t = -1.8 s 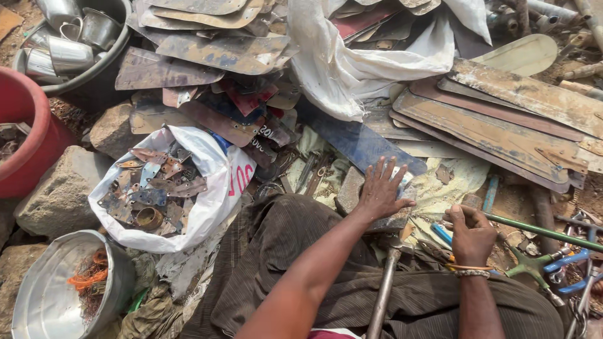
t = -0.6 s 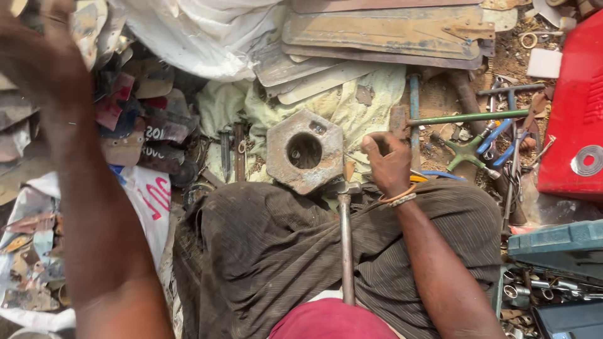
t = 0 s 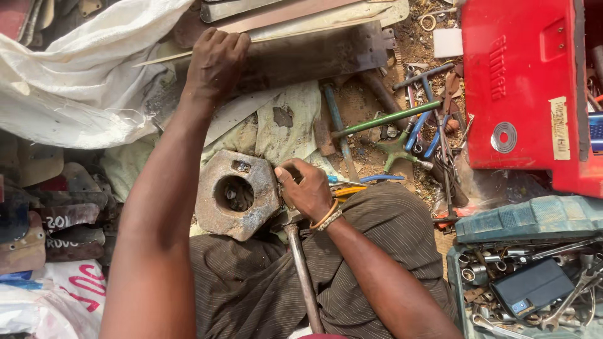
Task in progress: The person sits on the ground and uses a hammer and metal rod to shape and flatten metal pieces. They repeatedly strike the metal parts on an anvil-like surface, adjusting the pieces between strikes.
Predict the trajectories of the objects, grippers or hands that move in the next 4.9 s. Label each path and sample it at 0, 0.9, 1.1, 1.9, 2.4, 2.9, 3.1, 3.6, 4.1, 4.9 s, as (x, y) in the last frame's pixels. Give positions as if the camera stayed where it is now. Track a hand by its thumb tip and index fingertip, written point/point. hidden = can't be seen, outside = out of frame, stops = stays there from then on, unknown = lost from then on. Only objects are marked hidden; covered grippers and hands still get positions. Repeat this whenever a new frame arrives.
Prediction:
tan metal fan blade with rusty bracket: (259, 41) (115, 239) (111, 225) (81, 265) (101, 258) (126, 222) (133, 202) (130, 217) (107, 240) (144, 237)
steel-handled hammer: (301, 268) (301, 268) (301, 268) (301, 268) (301, 268) (301, 268) (301, 268) (301, 268) (301, 268) (285, 273)
left hand: (234, 43)/(237, 44) (143, 237)/(123, 231) (137, 228)/(119, 222) (133, 223)/(117, 217) (145, 218)/(132, 212) (139, 212)/(132, 207) (132, 209)/(130, 203) (143, 205)/(138, 203) (152, 195)/(152, 201) (163, 197)/(152, 189)
right hand: (280, 168)/(284, 165) (297, 120)/(305, 106) (330, 44)/(335, 12) (316, 43)/(316, 41) (331, 102)/(328, 99) (521, 308)/(520, 304) outside outside (259, 176)/(274, 152) (285, 284)/(287, 256)

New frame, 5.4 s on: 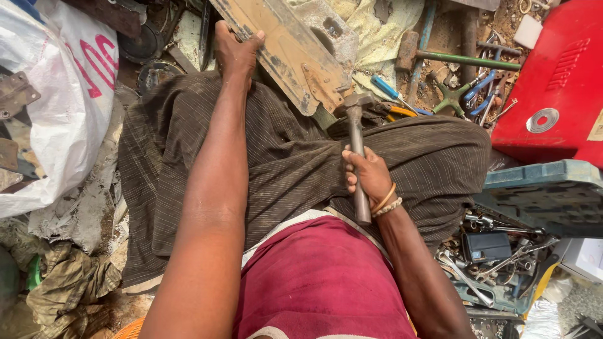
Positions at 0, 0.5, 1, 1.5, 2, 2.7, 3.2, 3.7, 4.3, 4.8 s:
tan metal fan blade with rusty bracket: (275, 40) (276, 47) (275, 45) (274, 48) (278, 38) (261, 41) (270, 39) (268, 43) (272, 42) (280, 46)
steel-handled hammer: (357, 151) (505, 120) (536, 124) (539, 115) (494, 55) (366, 134) (361, 131) (330, 130) (323, 125) (379, 107)
left hand: (260, 35)/(233, 26) (261, 36)/(231, 25) (259, 38)/(236, 34) (258, 35)/(232, 30) (257, 32)/(230, 27) (258, 43)/(240, 38) (260, 41)/(225, 32) (262, 48)/(234, 40) (257, 42)/(232, 35) (262, 44)/(238, 35)
right hand: (347, 151)/(348, 148) (430, 128)/(429, 110) (461, 114)/(460, 118) (492, 103)/(476, 98) (440, 103)/(435, 114) (358, 143)/(359, 158) (352, 163)/(356, 173) (334, 145)/(341, 158) (331, 140)/(340, 153) (361, 129)/(359, 138)

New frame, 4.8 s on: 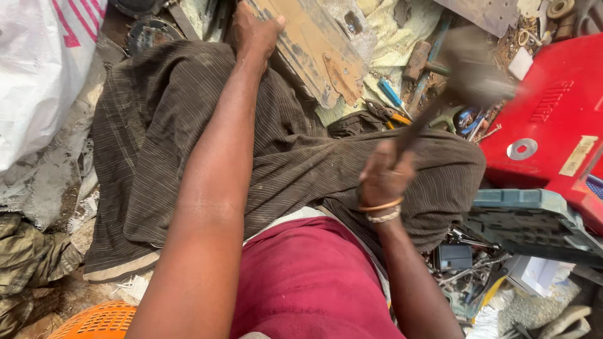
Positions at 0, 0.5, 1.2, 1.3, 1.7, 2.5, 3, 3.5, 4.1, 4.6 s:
tan metal fan blade with rusty bracket: (299, 31) (294, 37) (302, 46) (304, 51) (306, 56) (305, 50) (306, 50) (324, 63) (324, 63) (325, 29)
steel-handled hammer: (419, 125) (514, 146) (392, 140) (398, 139) (553, 176) (340, 130) (435, 128) (439, 100) (434, 106) (440, 102)
left hand: (281, 24)/(255, 7) (277, 25)/(253, 10) (280, 29)/(254, 12) (282, 26)/(253, 7) (286, 22)/(264, 12) (284, 18)/outside (283, 18)/outside (305, 75)/(294, 57) (300, 282)/(293, 268) outside
right hand: (388, 141)/(380, 149) (435, 147)/(411, 145) (385, 155)/(374, 173) (390, 158)/(378, 175) (491, 184)/(460, 177) (346, 146)/(345, 161) (391, 143)/(383, 145) (424, 107)/(423, 110) (412, 148)/(420, 119) (348, 154)/(371, 121)

